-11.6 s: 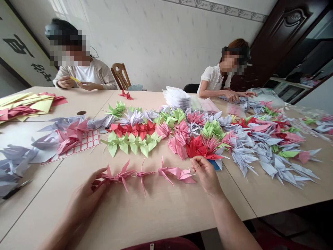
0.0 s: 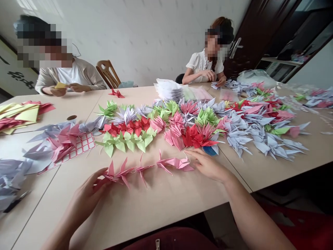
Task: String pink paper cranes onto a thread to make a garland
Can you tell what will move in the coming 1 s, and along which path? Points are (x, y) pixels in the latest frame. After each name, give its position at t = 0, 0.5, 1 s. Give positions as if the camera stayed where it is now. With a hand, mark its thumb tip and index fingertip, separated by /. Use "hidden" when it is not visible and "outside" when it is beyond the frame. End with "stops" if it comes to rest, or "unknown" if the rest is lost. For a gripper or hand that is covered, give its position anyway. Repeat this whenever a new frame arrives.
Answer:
left hand: (108, 180)/(108, 170) (107, 178)/(108, 171) (100, 174)/(100, 170)
right hand: (194, 162)/(183, 152) (191, 160)/(188, 162) (189, 159)/(189, 163)

